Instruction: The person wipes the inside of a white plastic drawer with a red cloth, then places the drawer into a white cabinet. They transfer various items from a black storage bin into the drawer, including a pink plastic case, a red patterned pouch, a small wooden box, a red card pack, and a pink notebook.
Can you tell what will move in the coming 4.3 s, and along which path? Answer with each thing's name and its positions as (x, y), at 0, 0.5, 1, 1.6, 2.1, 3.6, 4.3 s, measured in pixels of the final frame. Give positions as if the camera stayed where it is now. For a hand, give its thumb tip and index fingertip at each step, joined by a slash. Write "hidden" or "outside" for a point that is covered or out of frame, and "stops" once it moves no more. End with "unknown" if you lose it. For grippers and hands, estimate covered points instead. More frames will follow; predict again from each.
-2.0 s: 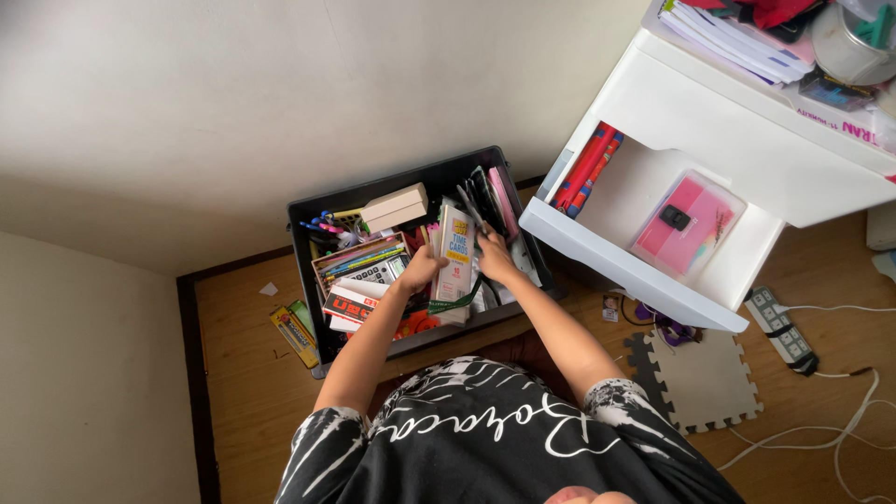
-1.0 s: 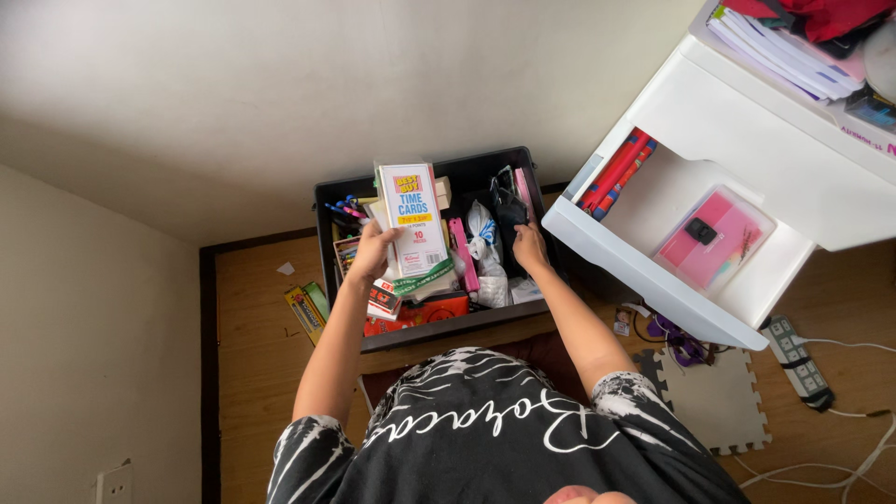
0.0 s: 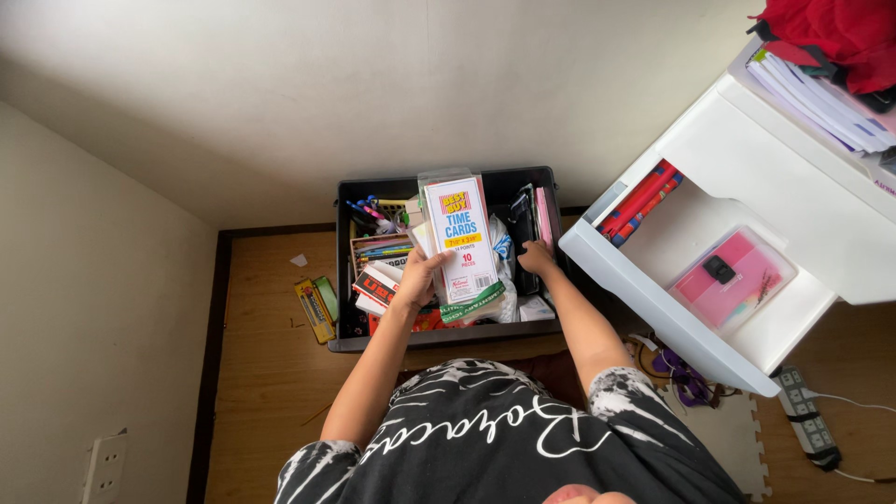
pack of tan time cards: (462, 235) (488, 234) (518, 242) (588, 235) (521, 247) (559, 264) (575, 255)
red envelope pack in clear sleeve: (443, 213) (453, 215) (481, 202) (496, 221) (517, 190) (522, 244) (504, 242)
white card holders with green lanyard: (470, 307) (493, 307) (505, 309) (509, 296) (497, 311) (515, 336) (515, 330)
left hand: (450, 255)/(449, 241) (475, 252)/(473, 239) (479, 239)/(485, 232) (479, 237)/(483, 224) (496, 247)/(501, 233) (489, 255)/(536, 255) (466, 242)/(521, 235)
right hand: (515, 255)/(521, 238) (504, 256)/(517, 245) (534, 265)/(541, 263) (594, 272)/(605, 260) (518, 288)/(509, 270) (560, 264)/(569, 249) (583, 254)/(581, 238)

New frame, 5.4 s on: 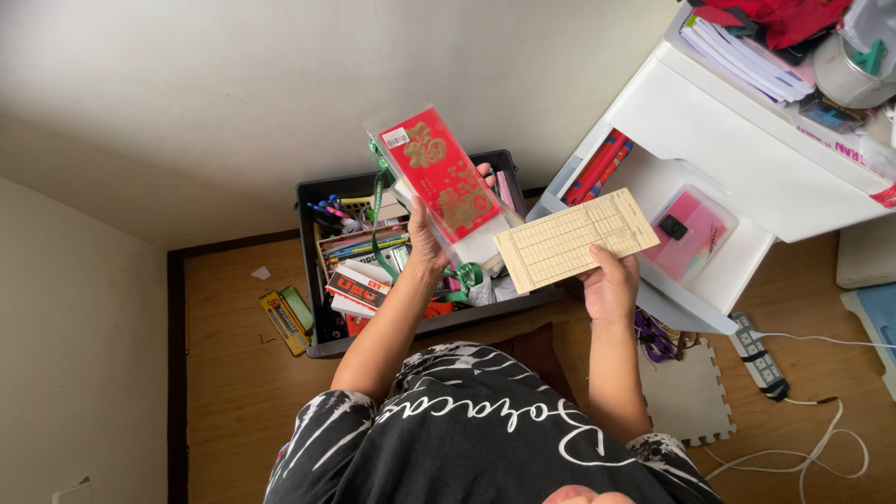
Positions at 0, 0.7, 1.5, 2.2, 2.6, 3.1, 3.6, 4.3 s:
pack of tan time cards: (577, 239) (551, 243) (558, 243) (548, 241) (534, 240) (530, 238) (510, 224) (464, 201)
red envelope pack in clear sleeve: (441, 176) (447, 178) (442, 178) (431, 174) (417, 173) (419, 172) (405, 169) (408, 154)
white card holders with green lanyard: (469, 266) (470, 269) (424, 213) (411, 214) (402, 212) (401, 214) (402, 214) (429, 225)
left hand: (410, 199)/(465, 160) (450, 215)/(492, 168) (456, 214)/(481, 165) (464, 214)/(471, 157) (449, 214)/(451, 154) (459, 227)/(464, 156) (444, 218)/(461, 159) (472, 236)/(494, 178)
right hand: (597, 246)/(593, 225) (569, 262)/(571, 241) (571, 263)/(573, 256) (546, 264)/(544, 254) (534, 268)/(530, 272) (536, 268)/(529, 270) (583, 258)/(573, 245) (515, 259)/(527, 234)

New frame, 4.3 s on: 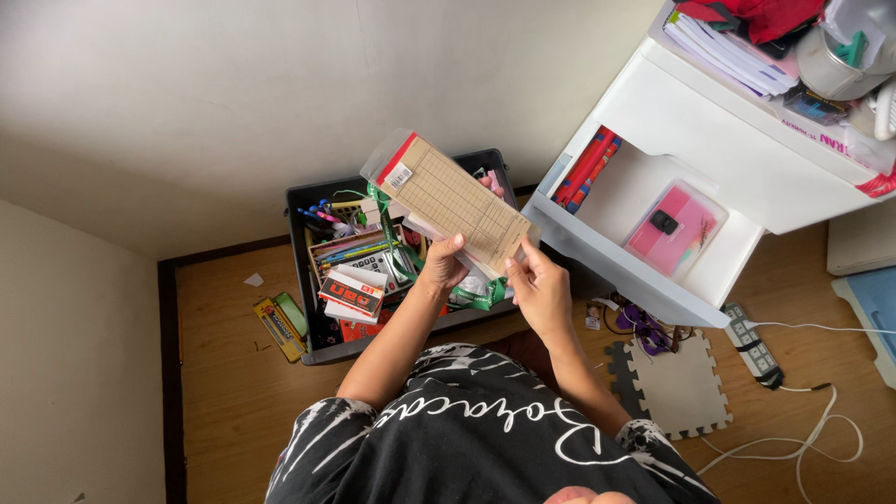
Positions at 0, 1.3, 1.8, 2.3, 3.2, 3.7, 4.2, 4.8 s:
pack of tan time cards: (455, 204) (550, 209) (547, 217) (528, 224) (504, 242) (463, 196) (490, 200) (516, 219)
red envelope pack in clear sleeve: (396, 160) (536, 137) (534, 147) (514, 154) (483, 171) (421, 137) (455, 138) (494, 152)
white card holders with green lanyard: (420, 230) (483, 218) (516, 234) (523, 250) (656, 265) (680, 318) (658, 337) (707, 345)
left hand: (464, 240)/(484, 181) (481, 238)/(481, 215) (468, 202)/(485, 201) (488, 212)/(498, 208) (482, 215)/(494, 220) (430, 180)/(441, 173) (459, 181)/(471, 177) (491, 196)/(503, 195)
right hand: (508, 260)/(519, 234) (581, 234)/(581, 226) (572, 243)/(573, 234) (554, 248)/(553, 238) (554, 265)/(543, 262) (603, 334)/(591, 326) (636, 348)/(634, 333) (565, 318)/(554, 316)

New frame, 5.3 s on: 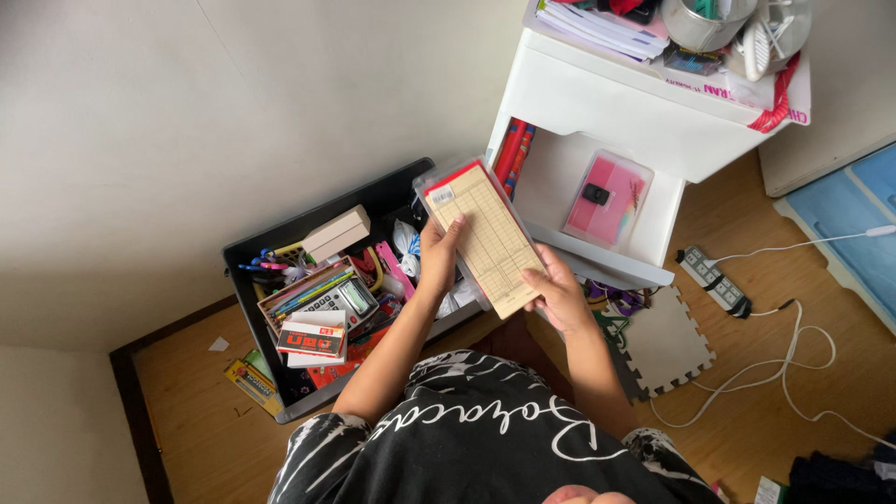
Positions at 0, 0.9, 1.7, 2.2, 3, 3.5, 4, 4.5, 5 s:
pack of tan time cards: (486, 239) (514, 240) (568, 198) (560, 191) (569, 176) stops
red envelope pack in clear sleeve: (454, 175) (545, 213) (574, 182) (589, 167) stops
watercolor paint palette: hidden (425, 213) (425, 213) (425, 213) (425, 213) (426, 207) (411, 218) (404, 209) (421, 175)
left hand: (457, 212)/(462, 200) (479, 200)/(460, 178) (432, 206)/(419, 183) (382, 252)/(369, 239) (468, 268)/(464, 251) (450, 262)/(439, 245) (423, 265)/(420, 243) (416, 284)/(385, 232) (412, 273)/(389, 209)
right hand: (525, 270)/(516, 250) (593, 253)/(581, 252) (594, 214)/(586, 189) (569, 207)/(574, 173) (547, 208)/(569, 179) stops

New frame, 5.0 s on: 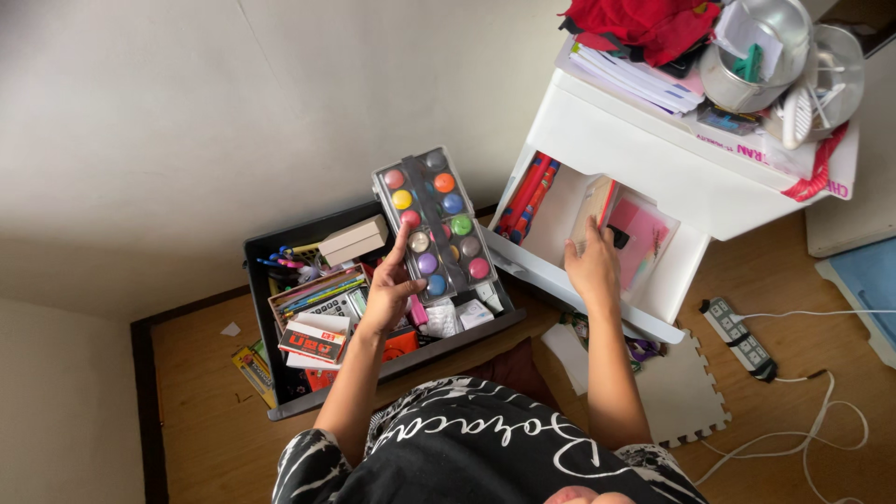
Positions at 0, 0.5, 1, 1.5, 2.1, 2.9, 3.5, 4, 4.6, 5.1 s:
pack of tan time cards: (595, 211) (598, 216) (613, 223) (618, 213) (596, 204) (618, 236) (678, 291) (680, 304) (619, 248) (604, 240)
red envelope pack in clear sleeve: (610, 202) (617, 205) (634, 212) (635, 207) (610, 196) (660, 228) hidden hidden (654, 247) (639, 238)
watercolor paint palette: (433, 224) (523, 244) (556, 223) (576, 212) (570, 207) (567, 213) (596, 221) (582, 217) stops
left hand: (424, 288)/(410, 222) (485, 269)/(512, 219) (538, 225)/(554, 199) (569, 212)/(579, 185) (551, 223)/(565, 182) (547, 221)/(566, 187) (562, 224)/(593, 195) (559, 223)/(588, 190) (553, 226)/(581, 193) (554, 228)/(583, 193)
right hand: (567, 242)/(593, 214) (587, 245)/(599, 217) (606, 241)/(609, 224) (600, 235)/(611, 222) (573, 241)/(589, 213) (645, 251)/(645, 231) (719, 323)/(707, 294) (718, 336)/(709, 306) (640, 267)/(665, 243) (615, 256)/(661, 246)

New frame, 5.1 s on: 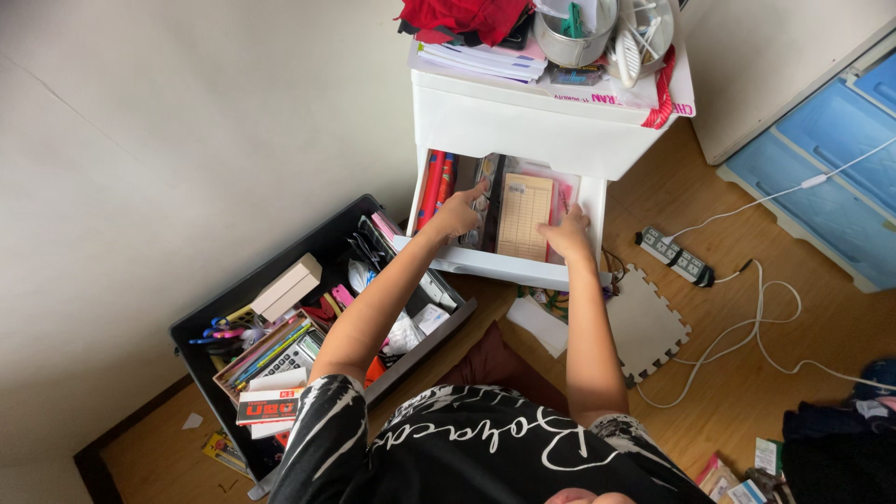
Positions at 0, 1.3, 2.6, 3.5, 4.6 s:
pack of tan time cards: (525, 216) (535, 212) (547, 213) (526, 206) (450, 189)
watercolor paint palette: (487, 202) (509, 184) hidden hidden (508, 220)
pink plastic case: (563, 192) (588, 197) (579, 193) (553, 206) (553, 206)
left hand: (470, 222)/(487, 179) (510, 198)/(519, 199) (535, 203)/(524, 189) (498, 194)/(498, 186) (368, 220)/(368, 208)
right hand: (539, 227)/(577, 204) (561, 214)/(573, 199) (556, 216)/(573, 197) (541, 208)/(559, 187) (443, 204)/(458, 177)

